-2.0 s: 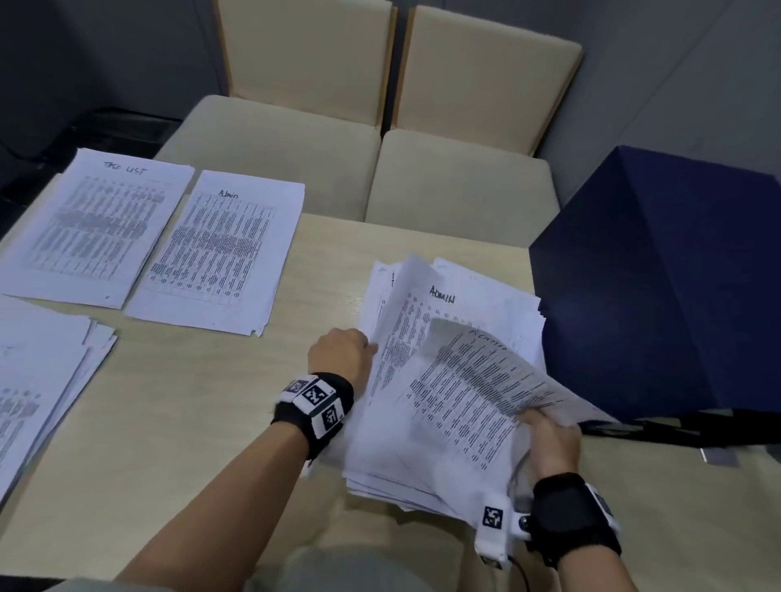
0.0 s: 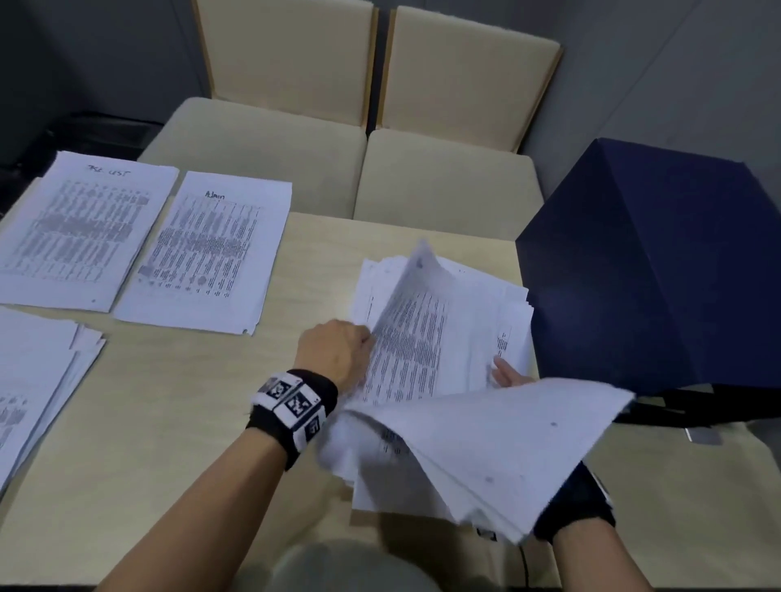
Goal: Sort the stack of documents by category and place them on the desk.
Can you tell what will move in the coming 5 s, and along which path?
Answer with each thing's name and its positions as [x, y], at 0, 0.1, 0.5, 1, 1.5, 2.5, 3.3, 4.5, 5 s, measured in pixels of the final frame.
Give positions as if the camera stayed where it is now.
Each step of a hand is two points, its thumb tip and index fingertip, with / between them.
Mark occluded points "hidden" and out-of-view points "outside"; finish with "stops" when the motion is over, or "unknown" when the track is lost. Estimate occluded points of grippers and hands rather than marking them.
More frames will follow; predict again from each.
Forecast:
bunch of sheets marked ADMIN 25: [445, 427] [446, 425] [452, 418] [454, 402] [458, 412] [497, 248] [227, 232] [206, 255] [206, 255]
bunch of sheets marked HR: hidden hidden hidden hidden hidden [405, 429] [405, 429] [409, 348] [424, 371]
left hand: [374, 329]/[355, 350] [377, 330]/[366, 350] [368, 342]/[356, 349] [381, 323]/[367, 344] [367, 349]/[357, 342] [415, 265]/[408, 249] [156, 248]/[160, 247] [379, 334]/[385, 339] [354, 328]/[351, 331]

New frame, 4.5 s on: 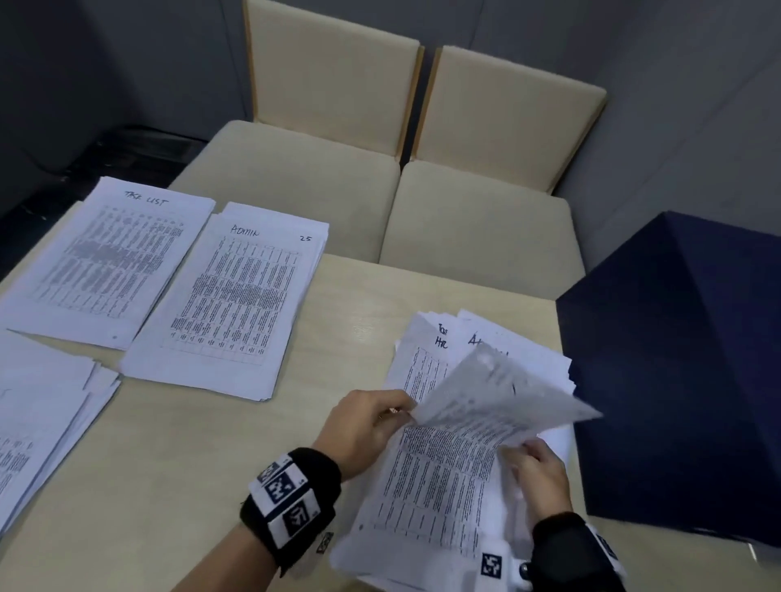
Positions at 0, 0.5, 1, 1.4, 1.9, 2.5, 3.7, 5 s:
bunch of sheets marked HR: [451, 458] [468, 491] [483, 515] [474, 504] [469, 517] [473, 500] [535, 474] [177, 507]
left hand: [410, 413]/[416, 419] [381, 397]/[379, 402] [397, 416]/[374, 402] [405, 405]/[359, 429] [383, 404]/[375, 405] [402, 411]/[378, 420] [452, 440]/[463, 384] [86, 531]/[95, 535]

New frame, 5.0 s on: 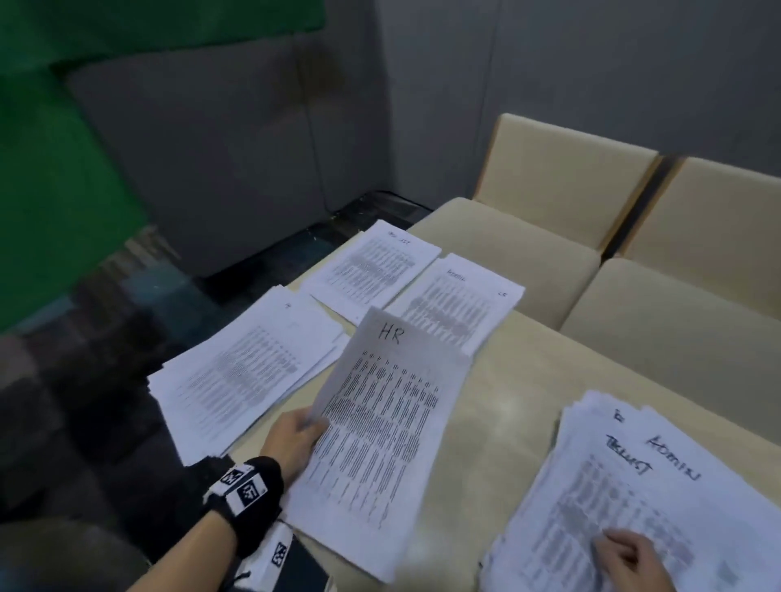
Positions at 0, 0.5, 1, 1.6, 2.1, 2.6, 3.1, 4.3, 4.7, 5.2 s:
bunch of sheets marked HR: [378, 433] [320, 450] [327, 434] stops
bunch of sheets marked TASKLIST: [598, 525] [598, 525] [598, 525] [598, 525] [639, 561] [658, 554] [639, 548] [643, 563] [623, 562] [631, 574]
left hand: [326, 419]/[327, 427] [290, 412]/[283, 380] [358, 460]/[362, 413] [548, 479]/[534, 448] [556, 468]/[541, 471] [541, 442]/[540, 453] [572, 466]/[541, 462] [561, 461]/[582, 473] [532, 452]/[516, 457] [522, 456]/[545, 461]
right hand: [594, 539]/[603, 542] [578, 551]/[589, 553] [584, 558]/[602, 560] [671, 580]/outside [740, 591]/outside outside [711, 581]/[716, 575] [736, 581]/[742, 582] outside/[716, 582] [725, 586]/[725, 572]

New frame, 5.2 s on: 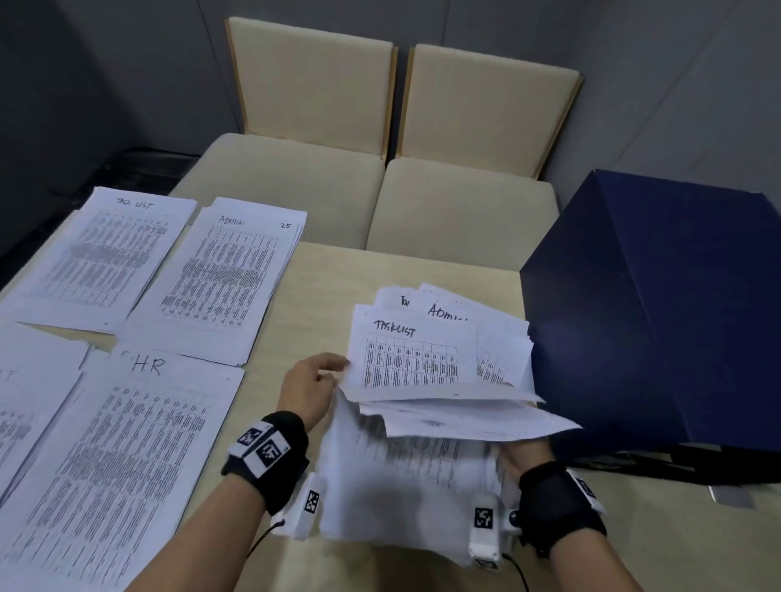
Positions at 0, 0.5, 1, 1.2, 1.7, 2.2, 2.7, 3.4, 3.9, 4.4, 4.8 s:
bunch of sheets marked TASKLIST: [427, 427] [420, 426] [429, 429] [434, 427] [425, 430] [428, 428] [428, 434] [431, 437] [434, 426] [432, 442] [432, 427]
left hand: [329, 380]/[350, 373] [347, 359]/[330, 386] [345, 378]/[334, 388] [340, 370]/[329, 396] [331, 385]/[351, 374] [355, 366]/[341, 386] [345, 390]/[343, 397] [344, 395]/[366, 394] [341, 380]/[331, 401] [338, 397]/[365, 389] [342, 372]/[331, 400]
right hand: [486, 395]/[483, 385] [491, 416]/[488, 399] [496, 420]/[491, 396] [494, 414]/[496, 408] [479, 400]/[484, 390] [491, 411]/[487, 395] [485, 406]/[489, 389] [488, 396]/[483, 379] [492, 409]/[489, 399] [486, 394]/[480, 387] [493, 414]/[501, 411]

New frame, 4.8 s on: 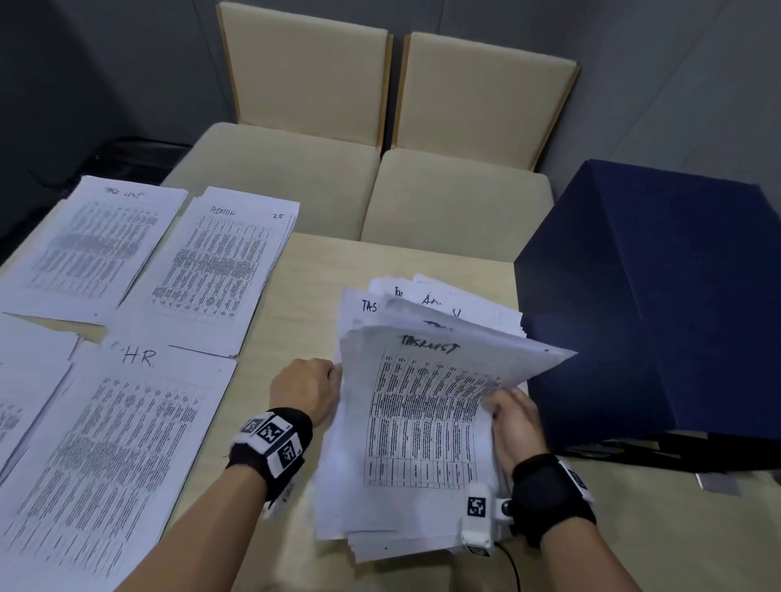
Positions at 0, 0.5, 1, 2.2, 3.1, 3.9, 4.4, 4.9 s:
bunch of sheets marked TASKLIST: [425, 417] [421, 426] [426, 421] [425, 431] [486, 272] [473, 295] [343, 322] hidden
left hand: [334, 363]/[323, 391] [336, 384]/[358, 372] [333, 381]/[329, 404] [332, 355]/[351, 355] [407, 294]/[373, 266] [407, 318]/[384, 302] [261, 353]/[269, 346] unknown
right hand: [484, 404]/[492, 401] [474, 397]/[476, 384] [483, 405]/[488, 398] [483, 392]/[473, 370] [534, 290]/[551, 275] [465, 328]/[472, 328] [376, 325]/[374, 310] unknown

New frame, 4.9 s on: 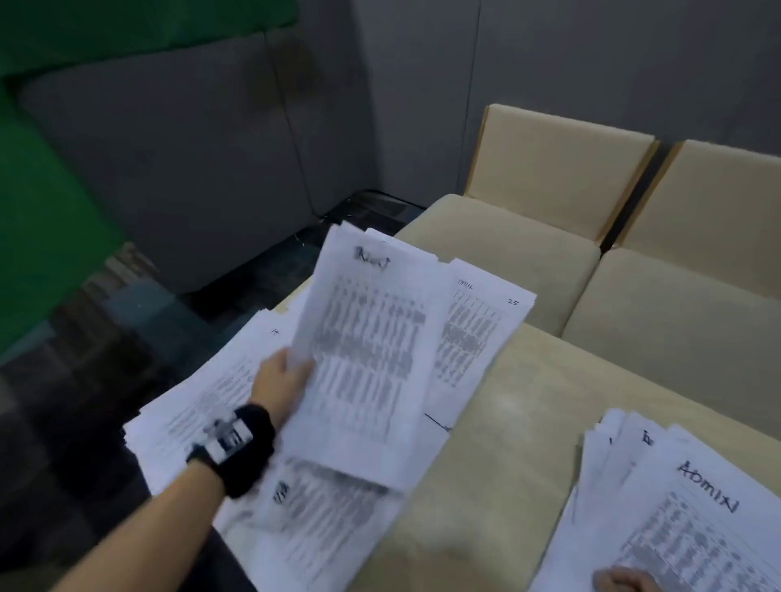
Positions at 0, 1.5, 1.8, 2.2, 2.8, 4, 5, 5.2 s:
bunch of sheets marked HR: [323, 513] [323, 513] [364, 529] [348, 497] [352, 487] stops
bunch of sheets marked ADMIN: [677, 537] [677, 537] [677, 537] [677, 537] outside outside [681, 545] [740, 485]

